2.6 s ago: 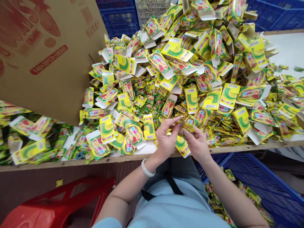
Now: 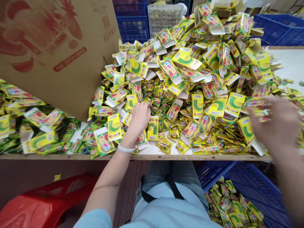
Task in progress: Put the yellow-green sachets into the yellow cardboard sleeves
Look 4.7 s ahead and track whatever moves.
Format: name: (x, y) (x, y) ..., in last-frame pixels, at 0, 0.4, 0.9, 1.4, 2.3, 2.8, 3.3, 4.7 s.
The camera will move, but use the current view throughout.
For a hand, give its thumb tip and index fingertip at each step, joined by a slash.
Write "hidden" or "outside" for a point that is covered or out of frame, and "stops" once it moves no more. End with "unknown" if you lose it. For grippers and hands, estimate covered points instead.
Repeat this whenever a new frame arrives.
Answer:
yellow cardboard sleeve: (174, 110) (174, 110) (174, 110) (175, 110) (174, 131) (174, 139) hidden hidden
bunch of yellow-green sachets: hidden hidden (174, 125) (203, 125) (186, 129) hidden hidden hidden
left hand: (151, 110)/(153, 108) (160, 115)/(157, 107) (175, 126)/(172, 110) (175, 110)/(169, 106) (182, 142)/(178, 120) (180, 153)/(179, 126) (167, 122)/(175, 113) (165, 116)/(167, 111)

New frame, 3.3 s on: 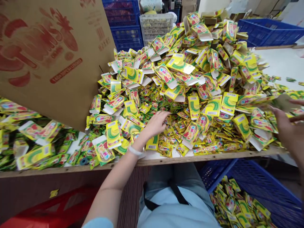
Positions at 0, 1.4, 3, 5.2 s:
yellow cardboard sleeve: (152, 142) hidden (161, 145) hidden
bunch of yellow-green sachets: hidden (171, 124) (176, 150) hidden
left hand: (167, 125)/(174, 116) (164, 120)/(166, 115) (165, 139)/(168, 137) (167, 128)/(172, 123)

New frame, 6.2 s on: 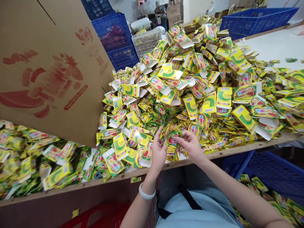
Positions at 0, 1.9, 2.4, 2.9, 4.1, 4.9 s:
yellow cardboard sleeve: (145, 154) hidden (177, 168) hidden hidden hidden
bunch of yellow-green sachets: (173, 137) (170, 151) hidden hidden hidden hidden
bunch of yellow-green sachets: hidden hidden hidden hidden (172, 153) (183, 138)
right hand: (176, 136)/(184, 137) (175, 154)/(166, 156) (183, 172)/(180, 180) (196, 135)/(194, 130) (175, 147)/(174, 153) (181, 137)/(183, 138)

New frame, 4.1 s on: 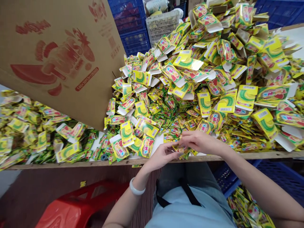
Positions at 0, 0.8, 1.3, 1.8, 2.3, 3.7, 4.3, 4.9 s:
yellow cardboard sleeve: (146, 121) (146, 115) (178, 144) (186, 152) (233, 116) hidden hidden hidden
yellow cardboard sleeve: (149, 130) (149, 130) (149, 130) (149, 130) (149, 130) (149, 130) (174, 140) (184, 156)
bunch of yellow-green sachets: (179, 148) (193, 134) (186, 137) hidden hidden hidden hidden hidden
bunch of yellow-green sachets: hidden hidden hidden hidden hidden (170, 145) (190, 127) (193, 155)
left hand: (181, 151)/(184, 147) (150, 119)/(147, 114) (190, 156)/(182, 133) (197, 169)/(187, 135) (165, 143)/(169, 132) (160, 142)/(158, 140) (185, 147)/(181, 141) (193, 171)/(188, 138)
right hand: (183, 143)/(180, 148) (191, 134)/(192, 134) (185, 137)/(181, 138) (191, 158)/(189, 163) (211, 120)/(209, 119) (173, 149)/(168, 145) (192, 133)/(188, 127) (202, 159)/(196, 163)

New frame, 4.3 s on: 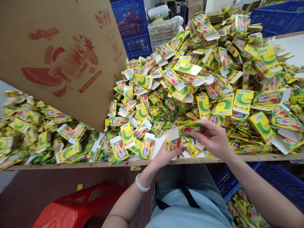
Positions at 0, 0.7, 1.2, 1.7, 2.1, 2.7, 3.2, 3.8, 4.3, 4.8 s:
yellow cardboard sleeve: (174, 141) (184, 157) (191, 158) hidden hidden hidden hidden hidden hidden hidden
yellow cardboard sleeve: (142, 130) (142, 130) (142, 130) (142, 130) (142, 130) (142, 130) (145, 121) (173, 145) (183, 157) hidden
bunch of yellow-green sachets: (189, 129) (192, 156) hidden hidden hidden hidden hidden hidden hidden hidden
bunch of yellow-green sachets: hidden hidden hidden hidden (175, 130) (171, 141) (184, 137) (178, 136) hidden hidden
left hand: (184, 148)/(181, 143) (192, 172)/(187, 140) (199, 177)/(194, 142) (173, 147)/(179, 140) (157, 136)/(155, 129) (166, 142)/(166, 130) (148, 124)/(144, 120) (184, 156)/(178, 133) (192, 173)/(189, 145) (160, 133)/(165, 124)
right hand: (191, 134)/(187, 128) (201, 159)/(195, 164) (195, 164)/(196, 177) (247, 112)/(235, 108) (178, 132)/(178, 135) (172, 146)/(171, 143) (184, 138)/(188, 140) (184, 144)/(176, 144) (188, 163)/(188, 169) unknown

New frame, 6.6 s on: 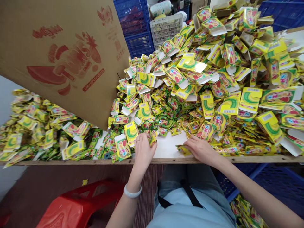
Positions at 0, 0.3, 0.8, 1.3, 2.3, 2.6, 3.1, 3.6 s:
yellow cardboard sleeve: (152, 137) (155, 142) (172, 146) (176, 153) hidden hidden hidden hidden
bunch of yellow-green sachets: (183, 149) (180, 154) (177, 135) hidden hidden hidden hidden hidden
bunch of yellow-green sachets: hidden hidden hidden hidden hidden hidden (165, 139) (174, 142)
left hand: (155, 141)/(151, 138) (162, 142)/(159, 140) (181, 155)/(174, 131) (183, 164)/(175, 132) (158, 140)/(163, 130) (156, 131)/(159, 127) (161, 134)/(162, 140) (157, 148)/(158, 135)
right hand: (187, 145)/(185, 148) (184, 156)/(182, 155) (179, 143)/(176, 144) (183, 153)/(184, 159) (277, 109)/(301, 93) (175, 134)/(174, 133) (166, 136)/(168, 140) (172, 142)/(176, 147)

